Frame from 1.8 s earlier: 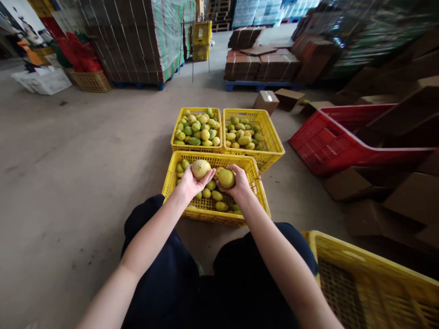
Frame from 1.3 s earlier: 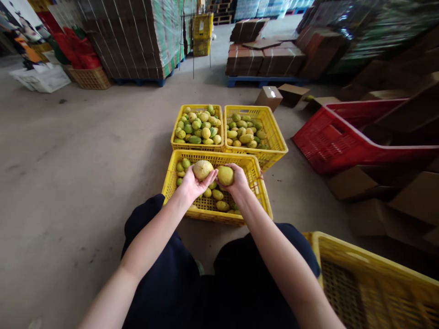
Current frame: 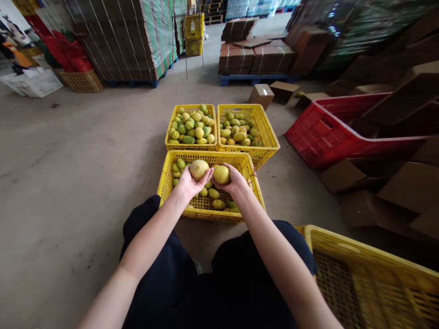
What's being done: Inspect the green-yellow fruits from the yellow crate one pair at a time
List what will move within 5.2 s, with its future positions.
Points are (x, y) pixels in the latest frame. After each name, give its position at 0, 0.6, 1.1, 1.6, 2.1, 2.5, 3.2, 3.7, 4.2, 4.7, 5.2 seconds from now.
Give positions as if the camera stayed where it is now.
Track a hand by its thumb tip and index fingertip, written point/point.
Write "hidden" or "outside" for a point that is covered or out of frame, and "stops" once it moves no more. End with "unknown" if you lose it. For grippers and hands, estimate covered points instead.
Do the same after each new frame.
large pale yellow-green fruit: (199, 169) (199, 167) (199, 167) (199, 167) (198, 167) (196, 166) (195, 170) (196, 173) (193, 173) (190, 172) (191, 170)
small smooth yellow fruit: (221, 175) (222, 169) (222, 169) (222, 169) (221, 167) (220, 168) (230, 170) (230, 171) (224, 170) (218, 170) (217, 169)
left hand: (195, 164)/(207, 164) (194, 162)/(206, 162) (194, 162)/(206, 163) (194, 162)/(207, 164) (193, 162)/(206, 162) (187, 158)/(196, 158) (192, 148)/(203, 154) (197, 152)/(204, 159) (193, 150)/(201, 160) (189, 148)/(196, 157) (188, 149)/(196, 154)
right hand: (221, 164)/(221, 165) (226, 162)/(224, 162) (225, 162)/(223, 162) (224, 163)/(222, 162) (223, 157)/(222, 159) (222, 158)/(221, 159) (234, 155)/(223, 160) (233, 156)/(224, 161) (232, 159)/(220, 159) (221, 167)/(216, 161) (219, 163)/(216, 158)

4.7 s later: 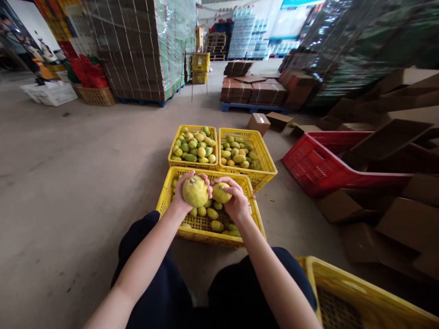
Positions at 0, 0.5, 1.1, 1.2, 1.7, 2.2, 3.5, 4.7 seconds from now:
left hand: (195, 168)/(202, 177) (194, 169)/(201, 174) (193, 168)/(199, 170) (192, 169)/(198, 170) (192, 169)/(198, 169) (195, 173)/(201, 172) (192, 177)/(200, 174) (188, 176)/(195, 171)

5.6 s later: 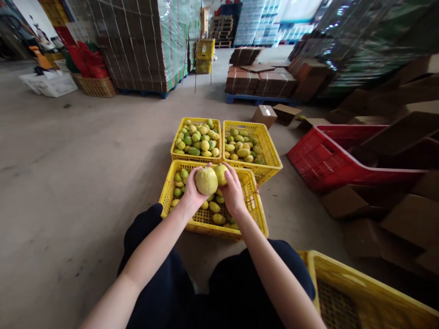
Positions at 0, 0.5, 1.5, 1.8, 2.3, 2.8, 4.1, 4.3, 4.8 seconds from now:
large pale yellow-green fruit: (206, 181) (206, 185) (222, 172) (222, 173) (220, 174) (218, 175) (219, 178) (220, 177) (224, 177)
small smooth yellow fruit: (221, 175) (211, 173) (191, 171) (193, 173) (192, 173) (193, 173) (198, 168) stops
left hand: (201, 167)/(209, 163) (202, 168)/(206, 172) (189, 157)/(193, 159) (192, 159)/(194, 160) (190, 157)/(194, 161) (191, 159)/(195, 162) (191, 163)/(201, 160) (190, 162)/(202, 161) (191, 163)/(207, 165)
right hand: (225, 171)/(223, 164) (194, 198)/(205, 168) (208, 180)/(224, 161) (208, 180)/(224, 161) (210, 179)/(220, 165) (209, 179)/(219, 166) (221, 167)/(215, 171) (225, 165)/(217, 170) (229, 168)/(222, 169)

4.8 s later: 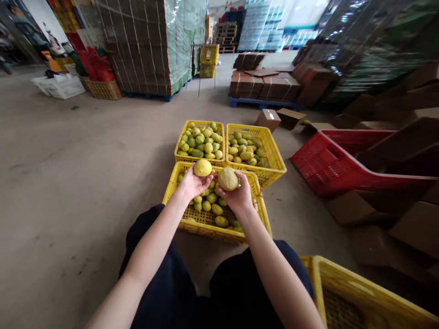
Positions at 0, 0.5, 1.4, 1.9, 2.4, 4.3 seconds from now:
large pale yellow-green fruit: (228, 179) (228, 178) (225, 182) (226, 184) (225, 186) (248, 181)
small smooth yellow fruit: (202, 168) (203, 173) (201, 174) (202, 175) (205, 183) hidden
left hand: (196, 164)/(211, 166) (196, 168)/(206, 164) (196, 167)/(206, 163) (195, 166)/(206, 166) (198, 175)/(210, 176) unknown
right hand: (234, 170)/(227, 171) (229, 173)/(225, 170) (219, 199)/(229, 161) (221, 200)/(226, 169) (221, 201)/(226, 171) (256, 170)/(244, 167)

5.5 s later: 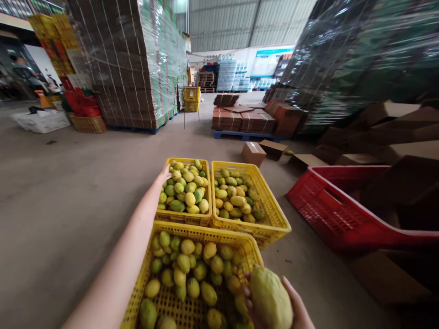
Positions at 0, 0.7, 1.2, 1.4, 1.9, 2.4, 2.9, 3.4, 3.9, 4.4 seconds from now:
large pale yellow-green fruit: (270, 298) (231, 306) (226, 306) (245, 227) hidden hidden hidden hidden hidden hidden
bumpy pale yellow fruit: hidden hidden hidden hidden hidden (179, 257) (171, 271) (156, 271) (115, 252) (113, 248)
left hand: (172, 163)/(172, 166) (171, 291)/(172, 286) (161, 320)/(164, 299) (161, 315)/(160, 295) (149, 312)/(151, 294) (133, 291)/(135, 280) (142, 296)/(147, 268) (163, 275)/(165, 262) (111, 232)/(117, 236) (109, 229)/(115, 233)
right hand: (270, 277)/(257, 270) (236, 279)/(225, 279) (229, 279)/(228, 284) (250, 233)/(245, 234) (224, 294)/(227, 290) (175, 262)/(179, 258) (171, 266)/(176, 282) (184, 264)/(173, 282) (160, 316)/(163, 310) (137, 301)/(139, 297)

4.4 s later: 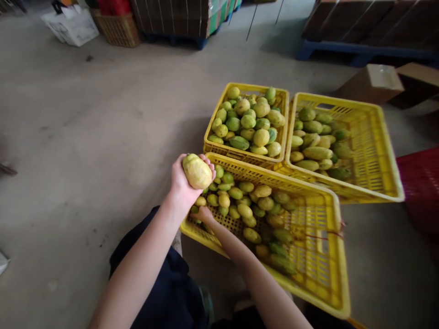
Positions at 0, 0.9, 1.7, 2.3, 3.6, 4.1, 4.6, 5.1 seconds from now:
bumpy pale yellow fruit: (197, 171) (204, 204) (297, 277) (257, 220) (257, 214) (254, 210) (266, 215) (290, 220)
large green fruit: (195, 214) (359, 319) outside (343, 299) (328, 251) (321, 251) (325, 256) (337, 274)
left hand: (188, 152)/(199, 157) (198, 186)/(213, 191) (297, 258)/(307, 254) (252, 198)/(273, 212) (250, 201)/(271, 208) (245, 199)/(271, 212) (277, 206)/(275, 206) (290, 223)/(302, 213)
right hand: (191, 208)/(192, 206) (339, 301)/(327, 250) (318, 288)/(366, 266) (335, 256)/(325, 234) (329, 223)/(314, 223) (323, 221)/(313, 225) (315, 224)/(309, 224) (324, 232)/(322, 226)

